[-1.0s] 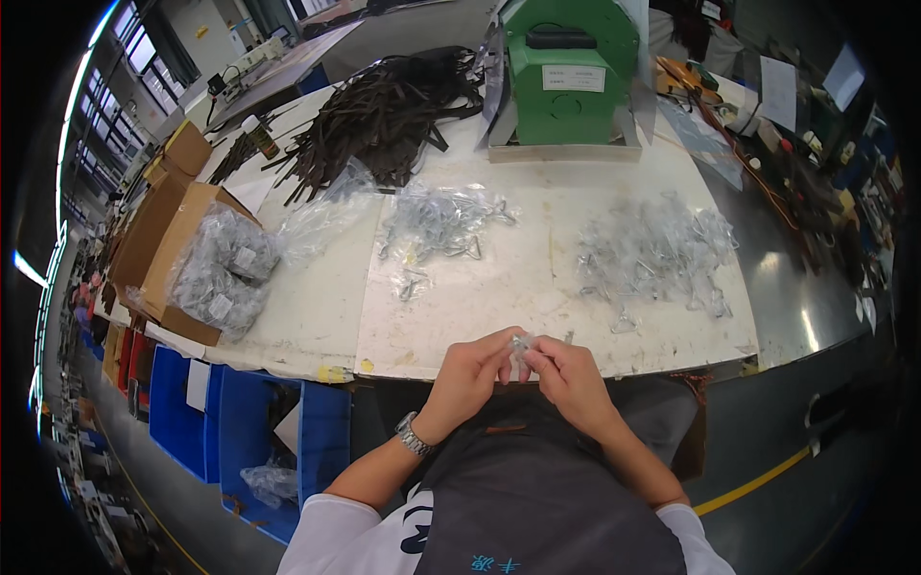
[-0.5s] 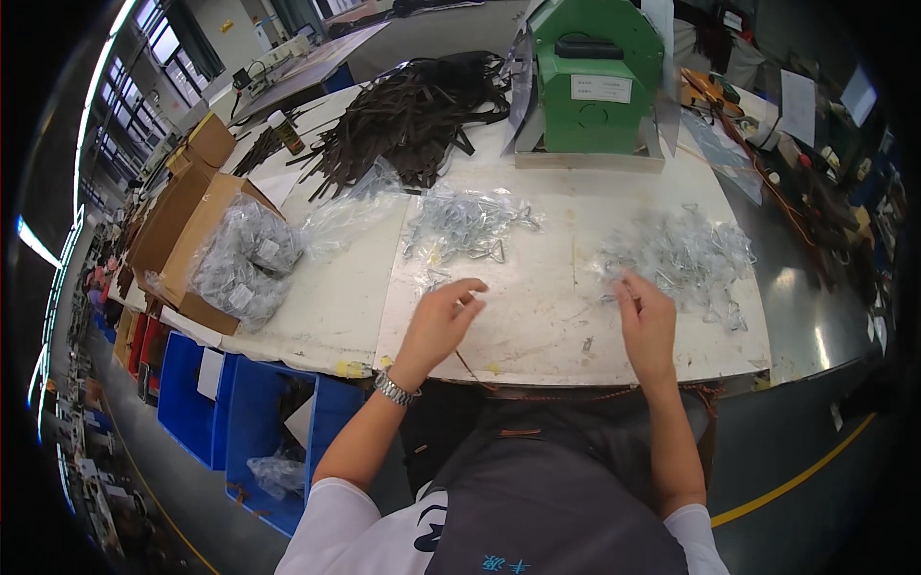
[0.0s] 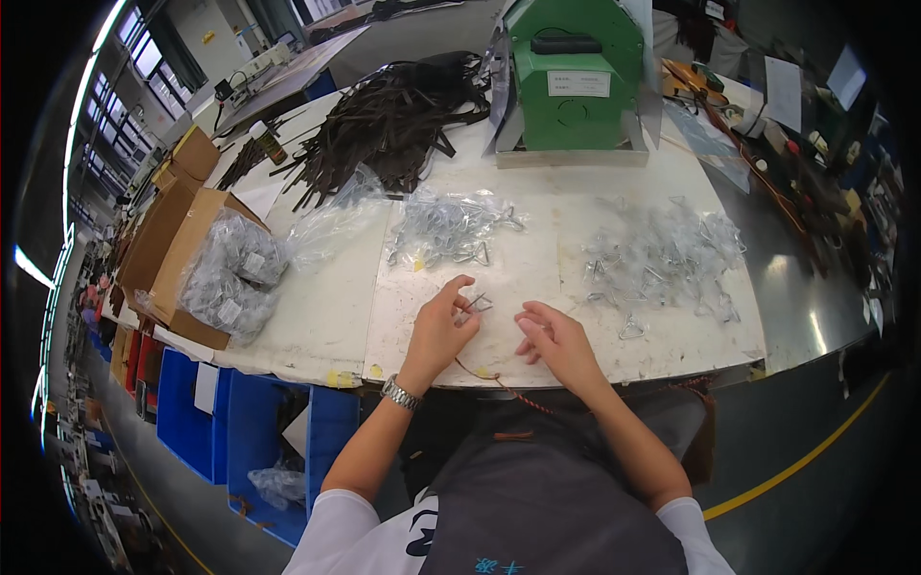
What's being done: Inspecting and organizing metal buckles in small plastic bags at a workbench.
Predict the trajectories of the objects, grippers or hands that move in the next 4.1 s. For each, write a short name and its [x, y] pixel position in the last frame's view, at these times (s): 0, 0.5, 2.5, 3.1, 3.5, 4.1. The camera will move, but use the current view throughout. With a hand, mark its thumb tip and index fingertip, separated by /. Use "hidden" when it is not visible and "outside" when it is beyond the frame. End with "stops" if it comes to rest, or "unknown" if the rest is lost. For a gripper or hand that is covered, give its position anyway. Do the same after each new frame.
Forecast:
metal buckle in small clear bag: [476, 305] [508, 341] [526, 340] [522, 340] [513, 362] [515, 367]
thin pointed metal tool: [467, 336] [480, 301] [490, 349] [488, 353] [483, 338] [461, 326]
left hand: [475, 317]/[469, 285] [503, 323]/[500, 324] [517, 354]/[515, 370] [514, 351]/[522, 360] [504, 348]/[517, 346] [488, 350]/[498, 324]
right hand: [523, 327]/[522, 310] [523, 336]/[517, 351] [550, 325]/[525, 329] [529, 341]/[513, 335] [527, 359]/[510, 368] [537, 371]/[514, 379]

